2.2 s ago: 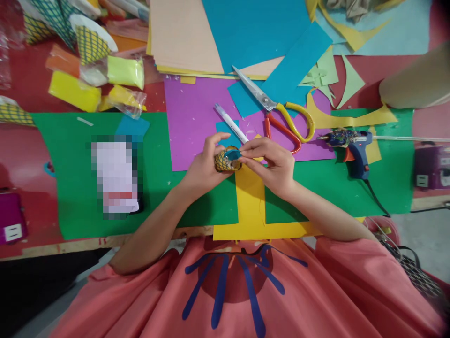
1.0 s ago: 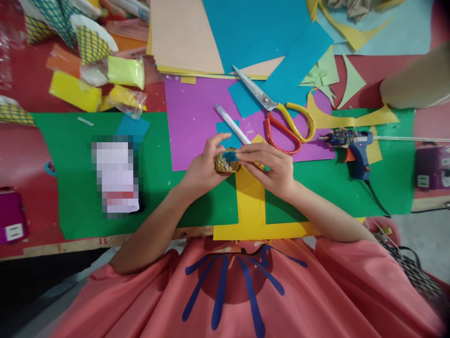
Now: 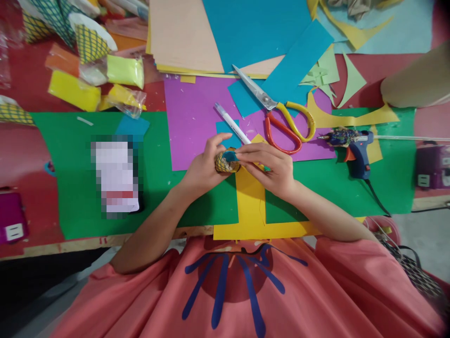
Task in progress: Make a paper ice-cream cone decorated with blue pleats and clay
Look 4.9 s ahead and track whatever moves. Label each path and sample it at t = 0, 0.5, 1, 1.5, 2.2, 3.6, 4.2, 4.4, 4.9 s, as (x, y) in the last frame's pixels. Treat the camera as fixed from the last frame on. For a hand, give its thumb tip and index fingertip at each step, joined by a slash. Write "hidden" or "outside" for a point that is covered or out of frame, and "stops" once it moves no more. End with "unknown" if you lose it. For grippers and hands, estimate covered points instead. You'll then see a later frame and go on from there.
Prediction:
pleated blue paper piece: (231, 156) (233, 156) (233, 158) (230, 165) (234, 166) stops
left hand: (235, 167)/(228, 137) (233, 167)/(226, 136) (241, 174)/(236, 150) (234, 167)/(229, 160) (236, 168)/(230, 160) (240, 171)/(234, 164) stops
right hand: (242, 163)/(233, 161) (243, 163)/(236, 156) (242, 157)/(236, 157) (233, 164)/(237, 166) (235, 157)/(240, 158) (239, 164)/(239, 169) (234, 164)/(239, 165) (235, 166)/(241, 161) (233, 161)/(244, 157)

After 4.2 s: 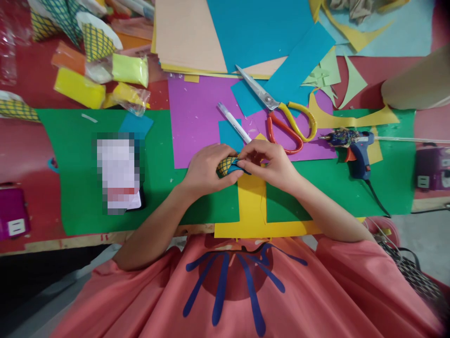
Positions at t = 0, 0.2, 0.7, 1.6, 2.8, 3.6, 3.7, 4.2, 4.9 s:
yellow crosshatched paper cone: (226, 166) (228, 167) (226, 165) (225, 163) (223, 152) (223, 154) (222, 153) (227, 159) (223, 154)
pleated blue paper piece: (236, 167) (237, 168) (238, 167) (233, 157) (234, 147) (236, 151) (237, 147) (240, 159) (238, 152)
left hand: (241, 169)/(235, 163) (243, 171)/(235, 164) (243, 169)/(236, 164) (235, 158)/(235, 160) (230, 144)/(227, 152) (236, 167)/(233, 141) (239, 169)/(231, 142) (245, 171)/(240, 147) (240, 170)/(233, 144)
right hand: (236, 162)/(241, 163) (237, 165)/(244, 159) (236, 158)/(247, 155) (240, 164)/(235, 160) (234, 157)/(236, 157) (247, 155)/(239, 143) (256, 146)/(244, 132) (245, 155)/(242, 154) (246, 155)/(240, 148)

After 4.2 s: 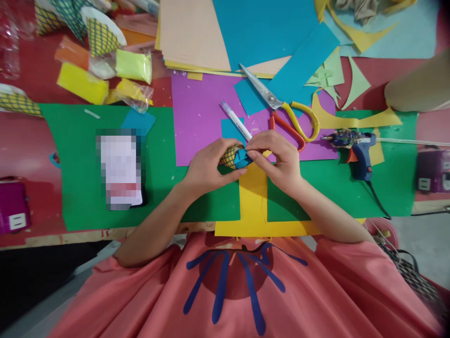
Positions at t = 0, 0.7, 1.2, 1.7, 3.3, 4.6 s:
yellow crosshatched paper cone: (229, 157) (225, 152) (226, 153) (222, 151) (225, 148) (231, 150)
pleated blue paper piece: (242, 158) (240, 150) (242, 151) (248, 150) stops
dark blue hot glue gun: (356, 146) (356, 146) (356, 146) (356, 146) (366, 145) (284, 145)
left hand: (247, 170)/(242, 146) (242, 169)/(235, 143) (241, 168)/(235, 143) (242, 164)/(230, 143) (236, 159)/(228, 142) (240, 161)/(233, 144)
right hand: (248, 153)/(244, 153) (249, 153)/(243, 147) (253, 150)/(249, 144) (366, 168)/(380, 149) (356, 168)/(369, 162) (270, 158)/(277, 162)

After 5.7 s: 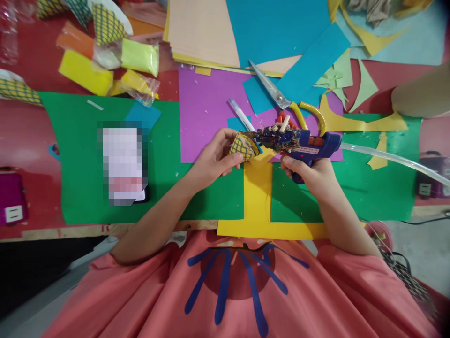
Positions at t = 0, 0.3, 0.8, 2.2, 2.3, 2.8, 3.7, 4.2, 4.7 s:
yellow crosshatched paper cone: (242, 146) (243, 149) (240, 152) (239, 152) (239, 152) (240, 153) (238, 152) (238, 154) (238, 156)
left hand: (245, 154)/(240, 142) (245, 151)/(244, 143) (240, 142)/(244, 147) (239, 146)/(243, 146) (239, 145)/(243, 146) (235, 137)/(249, 150) (235, 132)/(242, 145) (234, 128)/(243, 151) (239, 144)/(242, 149)

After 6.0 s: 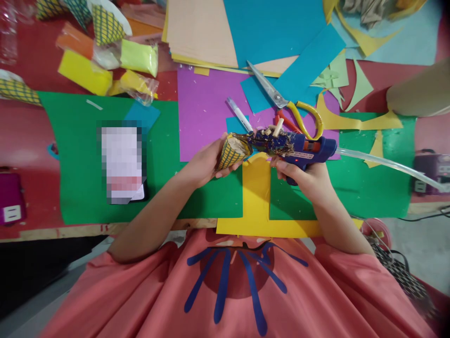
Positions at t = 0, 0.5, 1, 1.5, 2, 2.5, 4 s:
yellow crosshatched paper cone: (234, 150) (235, 149) (236, 148) (237, 144) (238, 141) (236, 139) (235, 135)
dark blue hot glue gun: (293, 146) (291, 144) (293, 144) (295, 144) (297, 144) (300, 145) (308, 148)
left hand: (235, 127)/(241, 153) (230, 126)/(240, 150) (233, 130)/(240, 143) (230, 132)/(237, 139) (230, 140)/(234, 133) (236, 149)/(237, 133) (239, 153)/(231, 123)
right hand: (272, 162)/(276, 161) (273, 158)/(278, 161) (275, 157)/(280, 158) (277, 157)/(284, 159) (279, 156)/(286, 162) (281, 158)/(286, 163) (285, 159)/(293, 168)

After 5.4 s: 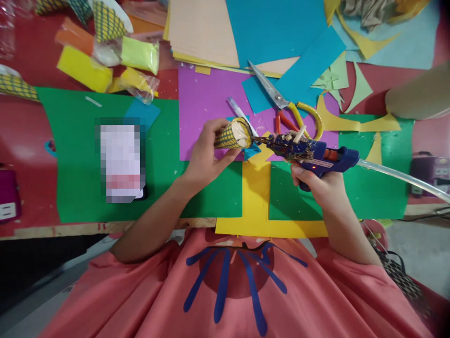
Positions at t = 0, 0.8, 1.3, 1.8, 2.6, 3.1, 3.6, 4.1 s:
yellow crosshatched paper cone: (233, 135) (229, 137) (229, 138) (230, 139) (215, 122) (212, 120) (213, 120) (222, 127)
pleated blue paper piece: (251, 149) (251, 149) (251, 149) (251, 149) (251, 149) (251, 149) (248, 145) (266, 134)
dark blue hot glue gun: (312, 154) (312, 158) (305, 158) (303, 158) (366, 146) (369, 151) stops
left hand: (238, 151)/(230, 125) (235, 146)/(219, 126) (225, 143)/(217, 127) (226, 144)/(219, 127) (230, 136)/(212, 119) (224, 132)/(208, 118) (222, 132)/(211, 121) (222, 141)/(213, 121)
right hand: (288, 167)/(294, 174) (289, 171)/(295, 177) (285, 171)/(292, 177) (284, 171)/(290, 174) (342, 160)/(358, 154) (364, 153)/(366, 152) (258, 152)/(252, 153) (267, 143)/(277, 143)

